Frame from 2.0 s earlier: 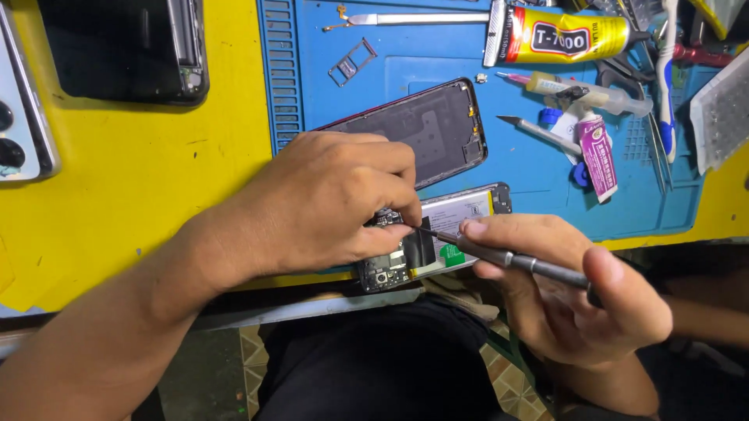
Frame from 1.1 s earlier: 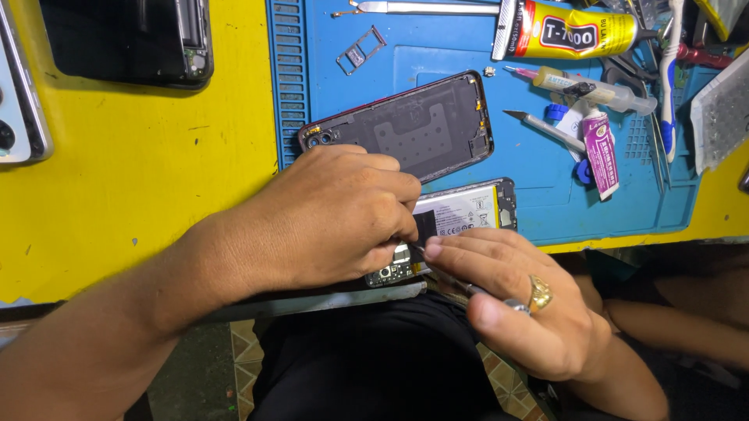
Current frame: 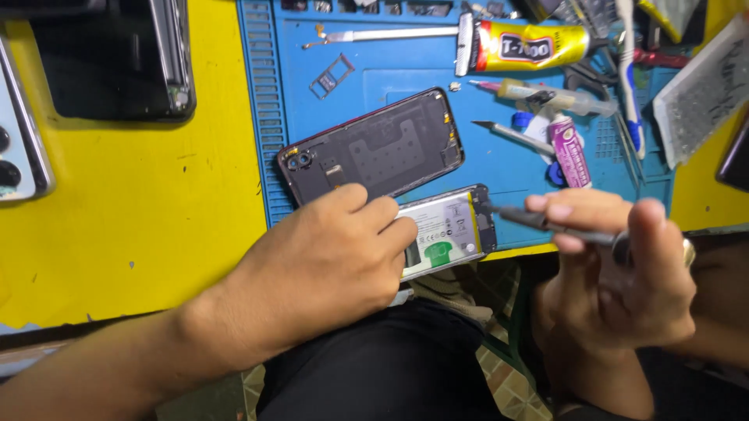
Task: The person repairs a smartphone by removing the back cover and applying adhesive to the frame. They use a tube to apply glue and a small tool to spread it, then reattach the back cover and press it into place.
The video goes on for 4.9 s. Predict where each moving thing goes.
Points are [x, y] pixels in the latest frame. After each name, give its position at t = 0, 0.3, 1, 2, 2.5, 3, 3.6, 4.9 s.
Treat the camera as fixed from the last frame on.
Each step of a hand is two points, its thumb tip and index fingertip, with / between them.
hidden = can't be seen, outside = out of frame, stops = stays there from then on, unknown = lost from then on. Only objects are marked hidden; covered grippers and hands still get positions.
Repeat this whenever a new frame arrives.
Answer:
gray precision screwdriver: [559, 227] [574, 175] [452, 273] [439, 292] hidden hidden hidden hidden
opened smartphone body: [424, 236] [431, 241] [412, 239] [411, 238] [414, 241] [453, 253] [449, 245] [457, 228]
left hand: [380, 248]/[366, 274] [402, 251]/[381, 266] [374, 246]/[369, 239] [374, 258]/[371, 250] [384, 272]/[378, 257] [381, 265]/[375, 255] [345, 245]/[349, 244] [362, 243]/[336, 239]
right hand: [572, 230]/[658, 219] [567, 182]/[635, 140] [464, 279]/[514, 280] [408, 304]/[422, 302] [427, 358]/[417, 339] [461, 365]/[433, 352] [487, 356]/[414, 332] [454, 367]/[410, 326]

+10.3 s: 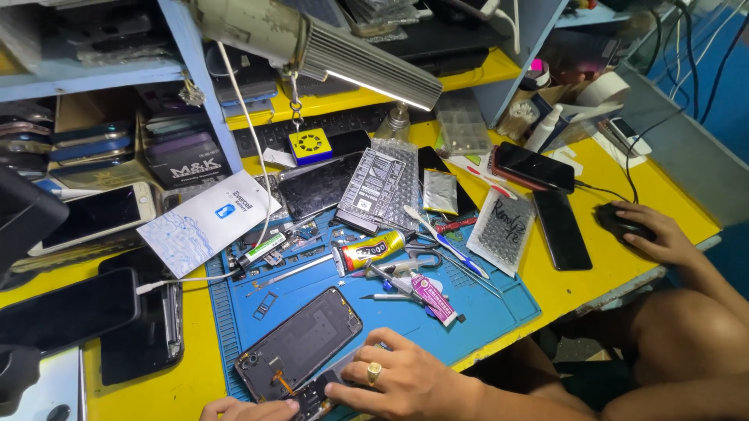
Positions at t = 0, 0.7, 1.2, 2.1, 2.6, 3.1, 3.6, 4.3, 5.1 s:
opened smartphone body: [328, 386] [311, 385] [307, 376] [313, 369] [312, 374] [310, 377] [311, 377] [312, 372] [308, 368]
left hand: outside/[298, 398] [278, 409]/[253, 345] [283, 408]/[252, 345] [278, 391]/[255, 343] [277, 393]/[250, 346] [283, 398]/[252, 346] [281, 399]/[254, 347] [278, 396]/[252, 345] [257, 373]/[253, 342]
right hand: [345, 403]/[328, 386] [342, 372]/[318, 368] [344, 359]/[315, 356] [349, 357]/[317, 350] [351, 353]/[317, 354] [350, 353]/[318, 354] [349, 353]/[317, 353] [350, 355]/[318, 352] [345, 351]/[315, 345]

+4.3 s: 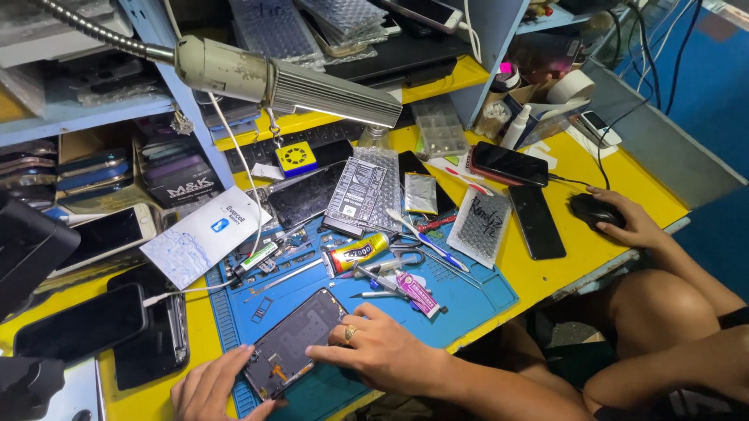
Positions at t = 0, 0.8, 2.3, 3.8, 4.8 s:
opened smartphone body: [303, 368] [299, 365] [331, 312] [308, 328] [314, 314]
red phone back cover: [294, 344] [292, 342] [295, 324] [296, 328] [299, 314]
left hand: [278, 394]/[252, 350] [256, 374]/[253, 347] [278, 364]/[259, 300] [307, 375]/[289, 281] [300, 355]/[280, 315]
right hand: [337, 352]/[308, 350] [333, 348]/[305, 345] [338, 307]/[335, 283] [321, 371]/[318, 296] [320, 356]/[331, 287]

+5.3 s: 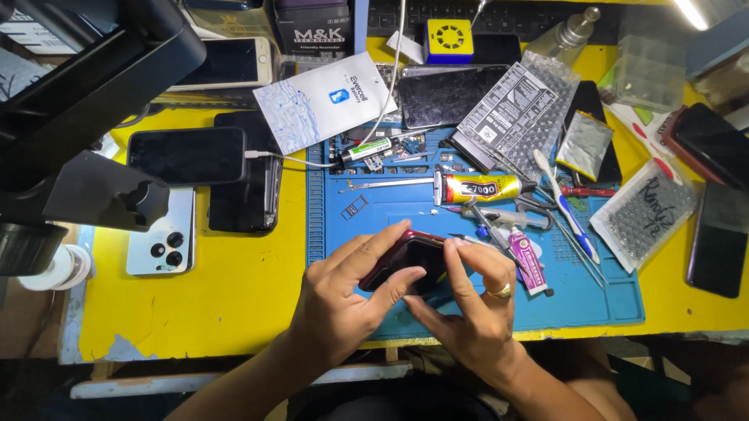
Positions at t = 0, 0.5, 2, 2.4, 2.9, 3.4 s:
opened smartphone body: [410, 264] [405, 267] [399, 286] [400, 288] [402, 292] [425, 287]
red phone back cover: [397, 248] [402, 248] [395, 282] [397, 284] [399, 290] [423, 282]
left hand: [418, 275]/[404, 228] [402, 265]/[398, 233] [407, 291]/[404, 272] [412, 288]/[408, 274] [416, 289]/[416, 275] [425, 287]/[425, 272]
right hand: [408, 289]/[448, 245] [397, 292]/[433, 250] [416, 296]/[407, 271] [416, 294]/[408, 272] [419, 296]/[409, 274] [433, 292]/[428, 266]

